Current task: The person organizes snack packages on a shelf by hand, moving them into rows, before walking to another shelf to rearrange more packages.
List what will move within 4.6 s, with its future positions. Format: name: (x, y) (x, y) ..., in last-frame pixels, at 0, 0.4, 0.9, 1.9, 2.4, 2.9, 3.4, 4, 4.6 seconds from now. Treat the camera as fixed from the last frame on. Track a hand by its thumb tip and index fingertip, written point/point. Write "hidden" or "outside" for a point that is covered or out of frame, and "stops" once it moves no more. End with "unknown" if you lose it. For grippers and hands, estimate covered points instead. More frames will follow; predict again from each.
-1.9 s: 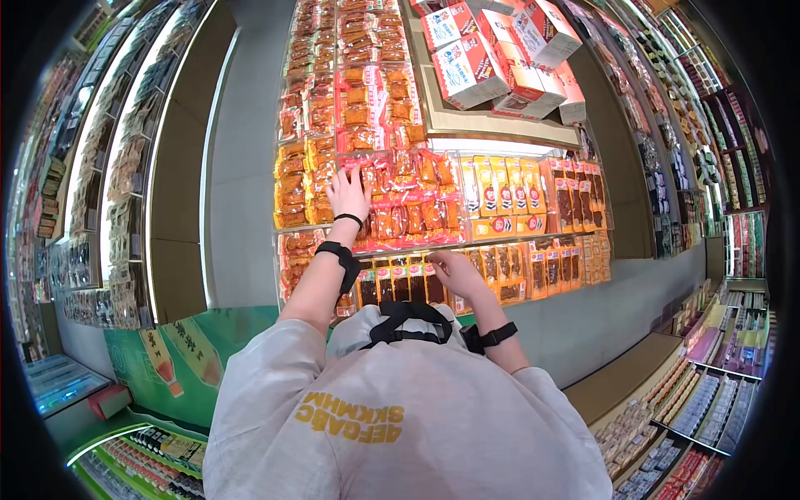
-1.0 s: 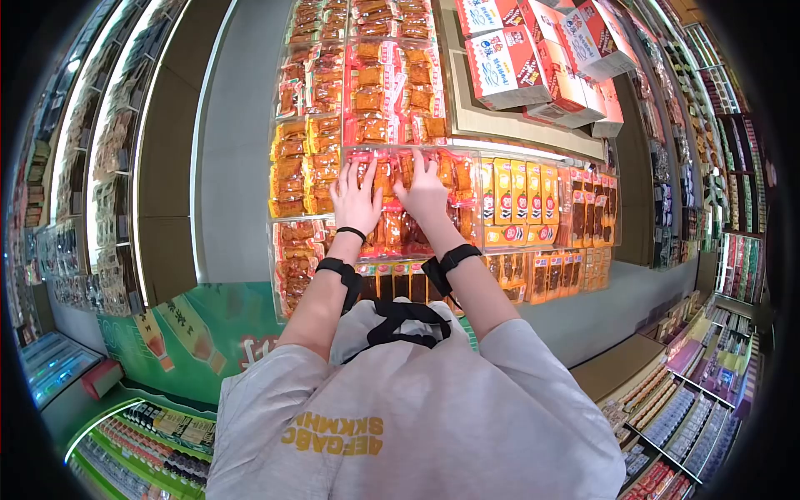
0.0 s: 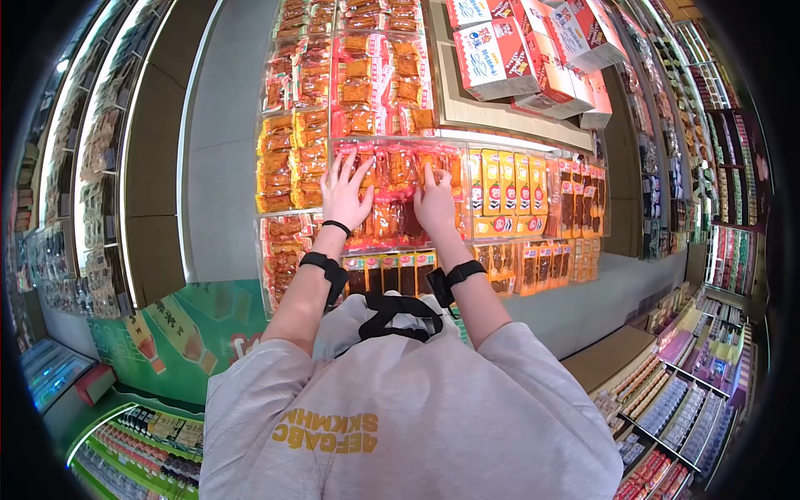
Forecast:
left hand: (370, 187)/(371, 159) (355, 185)/(357, 162) (392, 251)/(369, 212) (311, 274)/(308, 259) (306, 337)/(300, 331) (304, 318)/(300, 313) (351, 373)/(346, 369) (363, 415)/(355, 405) (308, 437)/(309, 434)
right hand: (417, 191)/(430, 166) (446, 189)/(453, 167) (400, 246)/(405, 213) (442, 261)/(451, 236) (445, 328)/(445, 320) (440, 307)/(440, 301) (467, 320)/(465, 313) (436, 328)/(433, 321) (321, 362)/(319, 353)

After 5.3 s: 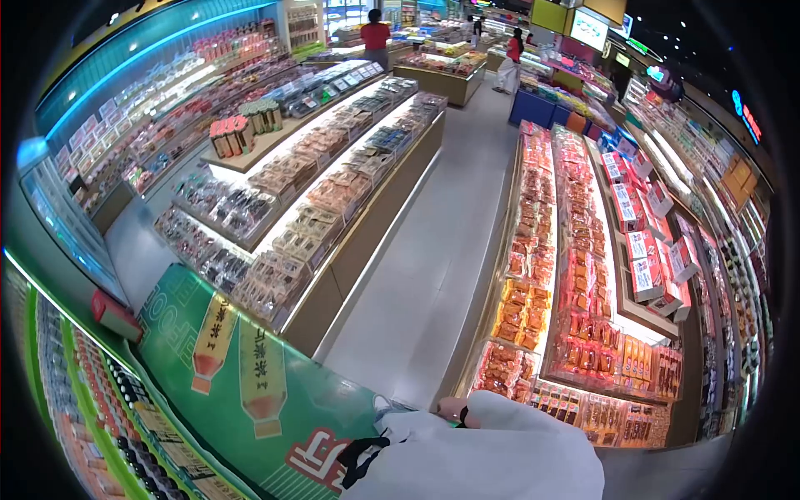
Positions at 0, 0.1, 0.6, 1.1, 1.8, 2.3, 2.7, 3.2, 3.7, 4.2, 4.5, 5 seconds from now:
left hand: (347, 449)/(344, 452) (337, 444)/(334, 447) (311, 409)/(307, 409) (301, 323)/(304, 323) (339, 284)/(336, 284) (391, 239)/(388, 242) (414, 217)/(412, 222) (438, 190)/(439, 191) (473, 182)/(474, 183) (538, 182)/(540, 185) (563, 189)/(568, 191) (565, 199)/(578, 202)
right hand: (441, 415)/(441, 411) (427, 397)/(425, 392) (441, 380)/(441, 379) (419, 347)/(422, 347) (420, 377)/(416, 382) (499, 278)/(500, 280) (493, 279)/(493, 285) (508, 233)/(509, 238) (585, 227)/(588, 232) (592, 230)/(600, 239) (594, 233)/(597, 242) (593, 215)/(593, 224)

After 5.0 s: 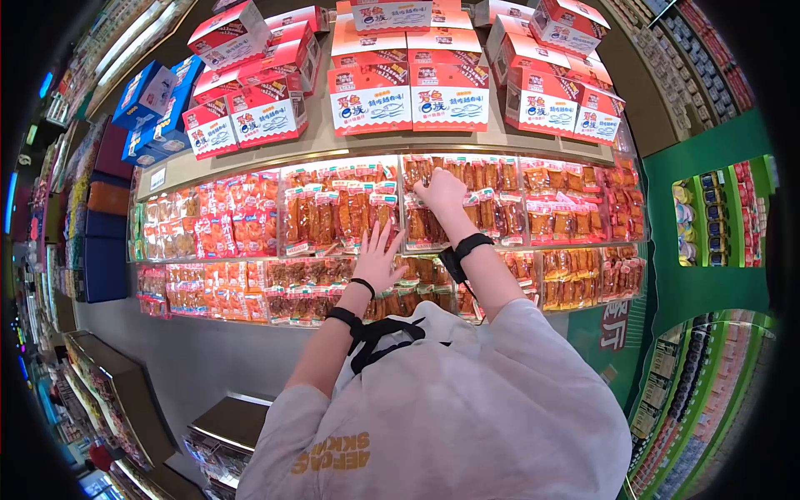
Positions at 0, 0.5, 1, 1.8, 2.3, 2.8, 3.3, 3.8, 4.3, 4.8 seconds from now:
clear-wrapped brown snack packet: hidden hidden (451, 214) (451, 193) (456, 168) (456, 168) (456, 168) (456, 168) hidden hidden
clear-wrapped brown snack packet: hidden hidden hidden hidden (462, 218) (463, 212) (463, 171) stops
clear-wrapped brown snack packet: hidden (469, 198) (487, 205) (487, 205) (487, 205) (487, 205) (486, 206) (485, 208) (493, 210) (495, 176)
left hand: (407, 265)/(402, 230) (426, 255)/(419, 217) unknown
right hand: (418, 186)/(436, 184) (458, 192)/(464, 195) (444, 226)/(465, 205) (444, 208)/(462, 195) (470, 183)/(473, 183) (456, 226)/(476, 222) (463, 175)/(477, 177) (478, 222)/(499, 203) (488, 220)/(504, 210) (487, 174)/(494, 166)

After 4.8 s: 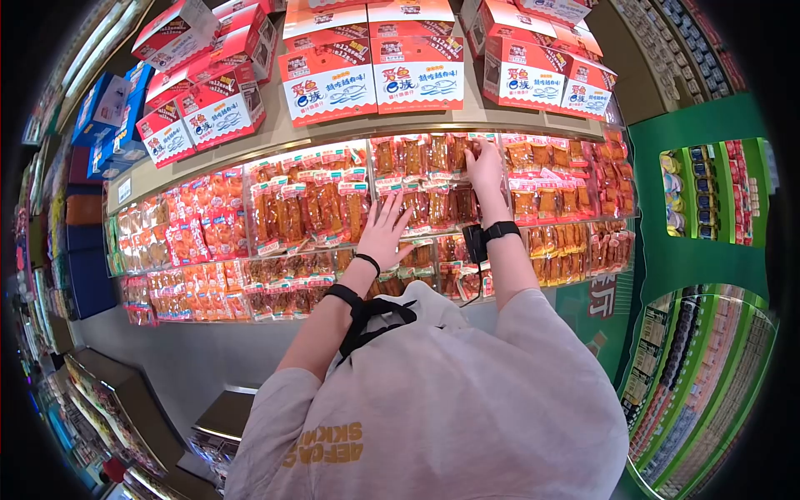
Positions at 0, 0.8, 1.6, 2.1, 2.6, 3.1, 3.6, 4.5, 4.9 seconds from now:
clear-wrapped brown snack packet: (496, 198) (498, 199) (486, 156) stops
right hand: (465, 152)/(472, 143) (489, 214)/(508, 199) (470, 160)/(489, 159) (488, 182)/(488, 180) (392, 214)/(402, 210) (410, 219)/(417, 215) (443, 207)/(449, 205) (486, 173)/(500, 167) (453, 218)/(463, 216)

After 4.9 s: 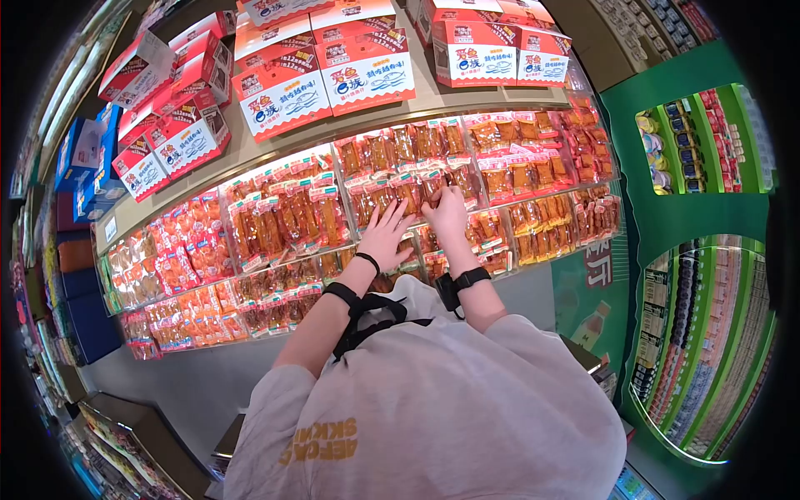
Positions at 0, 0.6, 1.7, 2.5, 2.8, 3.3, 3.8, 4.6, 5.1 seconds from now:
right hand: (426, 208)/(436, 204) (427, 197)/(436, 197) (446, 196)/(457, 196) (448, 156)/(447, 141) (418, 159)/(417, 148) (413, 183)/(414, 178) (292, 262)/(283, 244) (271, 278)/(262, 259) (267, 256)/(265, 229)

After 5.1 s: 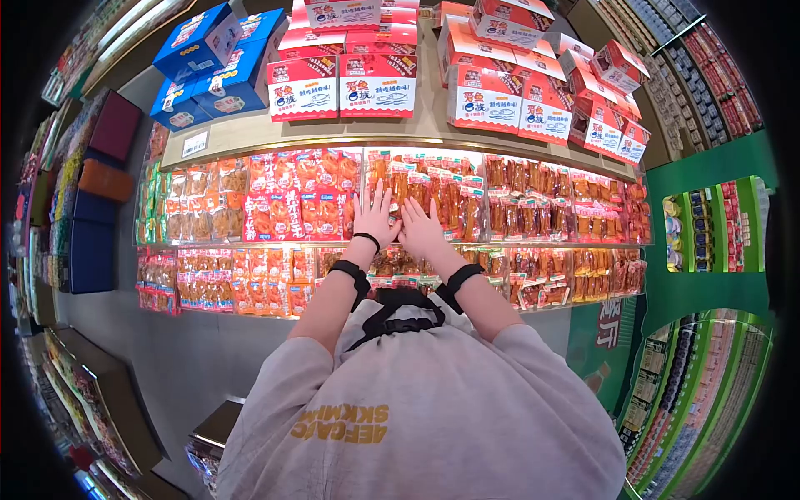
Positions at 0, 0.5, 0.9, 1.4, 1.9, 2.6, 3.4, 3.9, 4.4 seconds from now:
left hand: (398, 221)/(386, 187) (395, 233)/(380, 202) (394, 236)/(381, 203) (416, 244)/(405, 210) (415, 248)/(405, 209) (413, 251)/(406, 211) (426, 256)/(424, 214) (440, 255)/(441, 214) (442, 257)/(447, 223)
right hand: (401, 231)/(404, 206) (403, 239)/(404, 212) (399, 231)/(399, 201) (415, 236)/(417, 210) (409, 227)/(414, 200) (414, 230)/(415, 198) (426, 245)/(436, 205) (466, 237)/(471, 214) (460, 211)/(464, 182)

